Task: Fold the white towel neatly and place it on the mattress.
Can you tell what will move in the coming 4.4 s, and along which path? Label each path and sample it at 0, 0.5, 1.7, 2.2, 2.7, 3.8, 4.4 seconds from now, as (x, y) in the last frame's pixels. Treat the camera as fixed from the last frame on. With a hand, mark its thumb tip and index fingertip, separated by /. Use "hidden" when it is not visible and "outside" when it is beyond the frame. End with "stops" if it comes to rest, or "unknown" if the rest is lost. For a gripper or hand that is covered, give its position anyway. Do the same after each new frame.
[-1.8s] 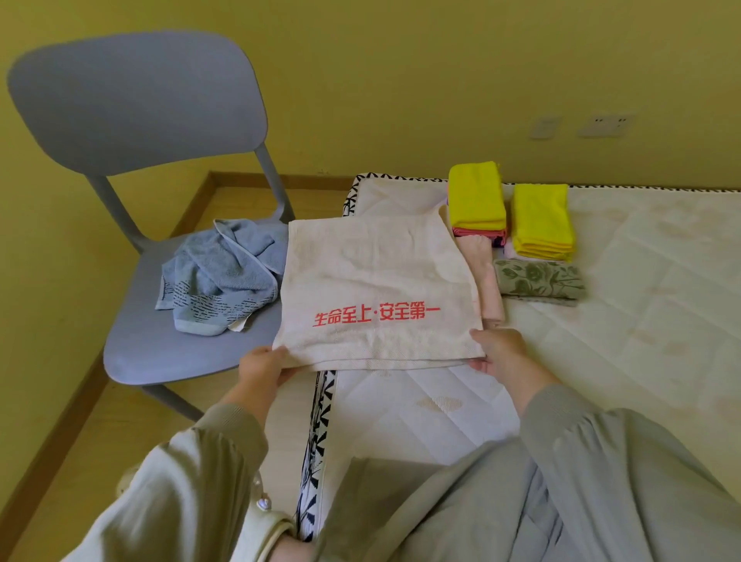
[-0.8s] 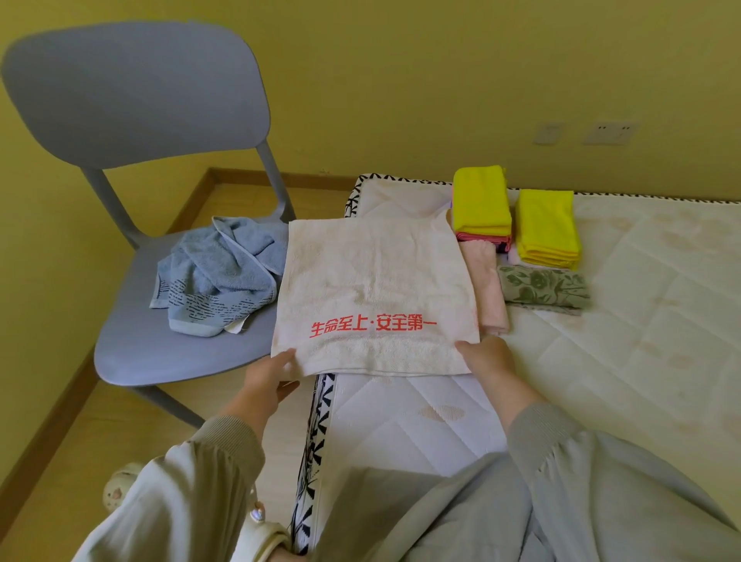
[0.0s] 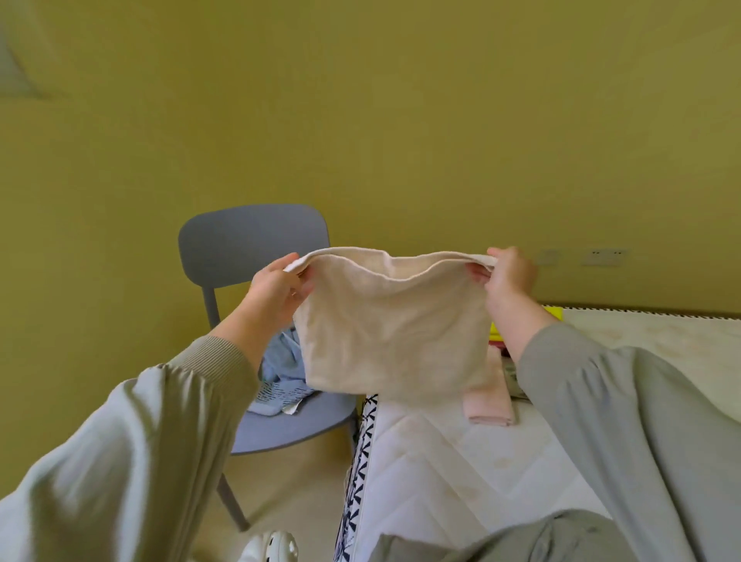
white towel with red lettering: (391, 327) (362, 324) (357, 344) (363, 366) (362, 359) (382, 380) (351, 382)
left hand: (306, 285)/(307, 260) (231, 243)/(230, 271) (196, 274)/(229, 268) (199, 289)/(214, 294) (210, 279)/(213, 284) (225, 364)/(243, 358) (325, 281)/(326, 300)
right hand: (492, 257)/(480, 253) (478, 237)/(484, 263) (491, 236)/(465, 230) (485, 237)/(476, 241) (492, 231)/(495, 242) (400, 225)/(409, 228) (358, 256)/(352, 247)

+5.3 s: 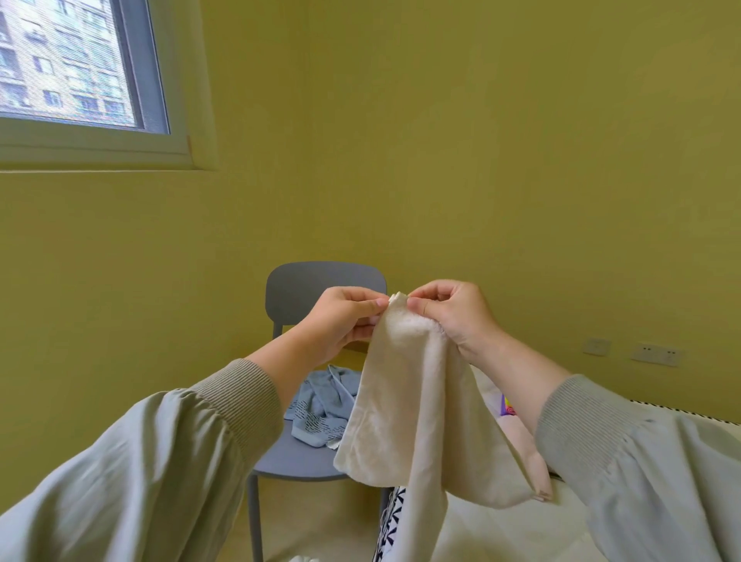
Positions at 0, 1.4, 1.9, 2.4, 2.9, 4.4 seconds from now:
white towel with red lettering: (426, 411) (394, 421) (410, 408) (397, 389) (409, 402) (439, 459)
left hand: (385, 304)/(394, 306) (398, 308)/(403, 309) (387, 295)/(380, 307) (332, 286)/(338, 292) (308, 305)/(314, 310) (372, 402)/(371, 404)
right hand: (403, 303)/(408, 300) (400, 306)/(403, 307) (405, 329)/(409, 325) (496, 351)/(484, 354) (513, 305)/(512, 311) (506, 425)/(505, 424)

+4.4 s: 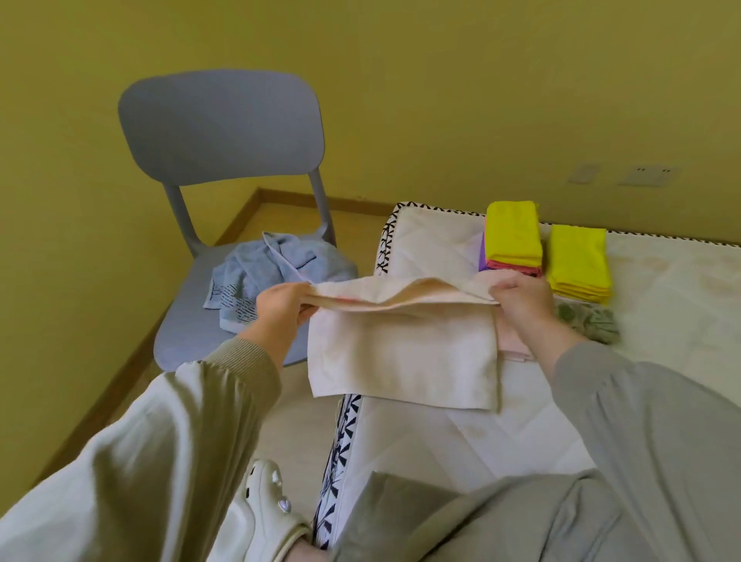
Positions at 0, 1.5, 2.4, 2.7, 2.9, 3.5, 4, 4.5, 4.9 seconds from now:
white towel with red lettering: (403, 342) (411, 357) (413, 369) (413, 371) (413, 370) (415, 372) (416, 371) (405, 368) (403, 366)
left hand: (312, 285)/(310, 287) (409, 345)/(396, 332) (417, 378)/(407, 342) (415, 378)/(406, 343) (415, 377)/(406, 345) (416, 379)/(407, 343) (421, 370)/(412, 341) (391, 348)/(381, 317) (440, 394)/(440, 357)
right hand: (489, 291)/(487, 290) (475, 401)/(479, 396) (499, 341)/(498, 334) (508, 354)/(491, 329) (506, 355)/(491, 331) (524, 319)/(525, 352) (517, 350)/(513, 368) (469, 383)/(472, 355) (489, 375)/(500, 384)

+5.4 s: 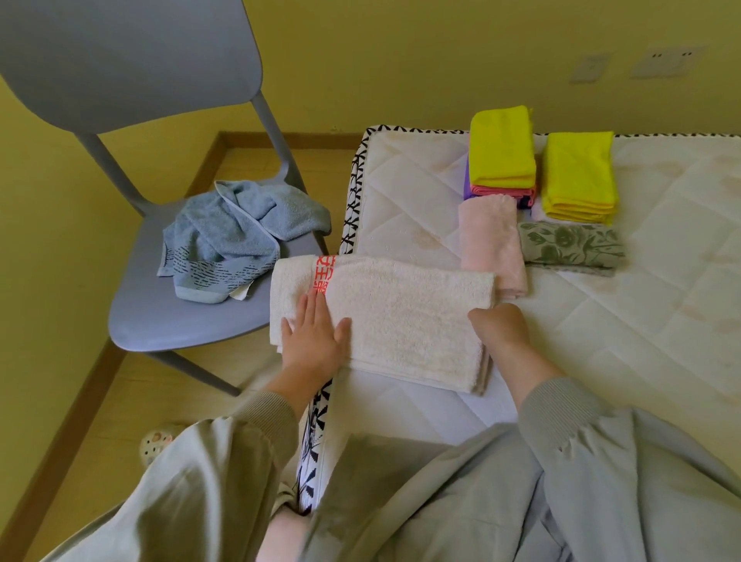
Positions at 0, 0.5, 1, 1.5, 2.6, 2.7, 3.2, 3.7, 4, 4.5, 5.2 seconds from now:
white towel with red lettering: (380, 321) (385, 312) (336, 271) (224, 296) (183, 343) (203, 335) (308, 364) (246, 302) (296, 262) (405, 310) (393, 267)
left hand: (344, 315)/(318, 288) (391, 265)/(382, 224) (308, 88)/(272, 127) outside/(28, 44) outside outside outside/(27, 101) outside outside (258, 108)/(230, 140) (329, 190)/(339, 190)
right hand: (477, 319)/(479, 324) (419, 267)/(443, 277) (313, 138)/(356, 156) (357, 72)/(357, 13) outside outside outside outside outside (458, 42)/(458, 56) (414, 175)/(418, 176)

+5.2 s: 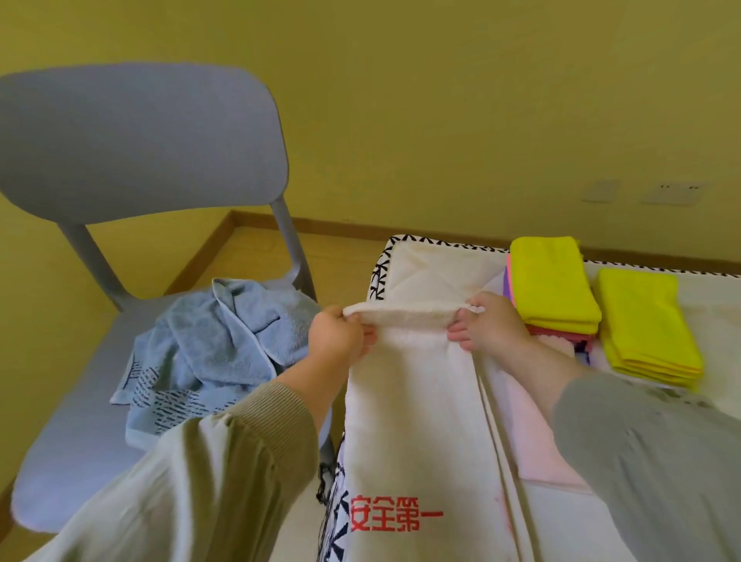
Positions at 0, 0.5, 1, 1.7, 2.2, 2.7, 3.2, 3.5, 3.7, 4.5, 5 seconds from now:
white towel with red lettering: (423, 423) (422, 422) (424, 444) (427, 460) (427, 483) (427, 477) (427, 491) (429, 505) (429, 504) (417, 462) (423, 507)
left hand: (350, 316)/(362, 318) (363, 315)/(362, 320) (358, 372)/(360, 363) (342, 388)/(359, 370) (367, 415)/(356, 423) (378, 426)/(374, 393) (336, 455)/(361, 445) (370, 463)/(374, 451) (387, 456)/(363, 455) (352, 461)/(363, 435) (411, 519)/(376, 510)
right hand: (453, 308)/(455, 307) (457, 323)/(460, 324) (460, 374)/(463, 373) (472, 381)/(458, 367) (454, 418)/(476, 433) (456, 422)/(452, 382) (471, 446)/(462, 428) (462, 478)/(464, 449) (451, 456)/(465, 456) (466, 439)/(449, 413) (433, 500)/(455, 508)

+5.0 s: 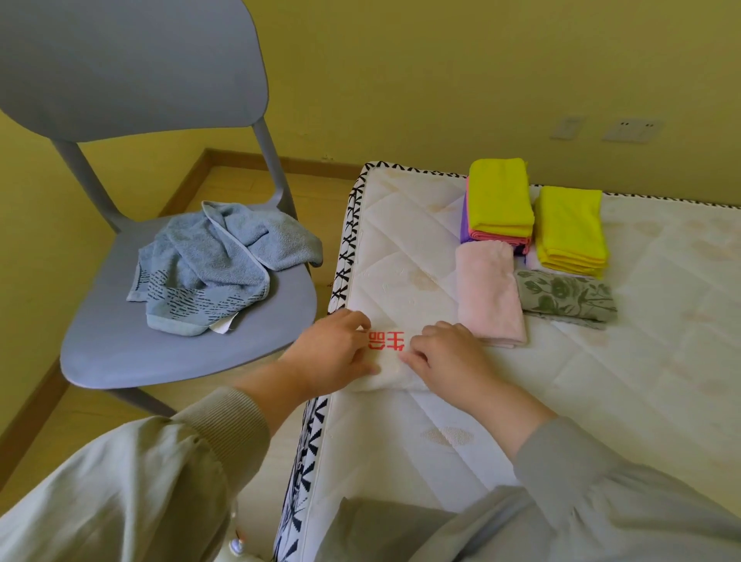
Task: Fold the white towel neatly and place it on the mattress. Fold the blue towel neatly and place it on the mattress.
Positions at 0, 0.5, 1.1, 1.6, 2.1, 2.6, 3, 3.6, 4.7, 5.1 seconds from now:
white towel with red lettering: (389, 357) (392, 372) (397, 389) (414, 355) (461, 319) (503, 288) (528, 278) (518, 281) (524, 286) (523, 273)
left hand: (379, 364)/(353, 360) (377, 393)/(382, 346) (362, 400)/(367, 363) (382, 392)/(375, 350) (423, 328)/(413, 311) (477, 325)/(460, 323) (467, 273)/(466, 268) (496, 274)/(505, 272) (444, 279)/(447, 270) (327, 277)/(339, 262)
right hand: (396, 350)/(413, 358) (406, 401)/(389, 345) (437, 408)/(425, 384) (449, 339)/(442, 326) (508, 291)/(496, 291) (505, 258)/(488, 262) (518, 238)/(512, 253) (522, 246)/(528, 248) (498, 261)/(502, 236) (384, 247)/(387, 222)

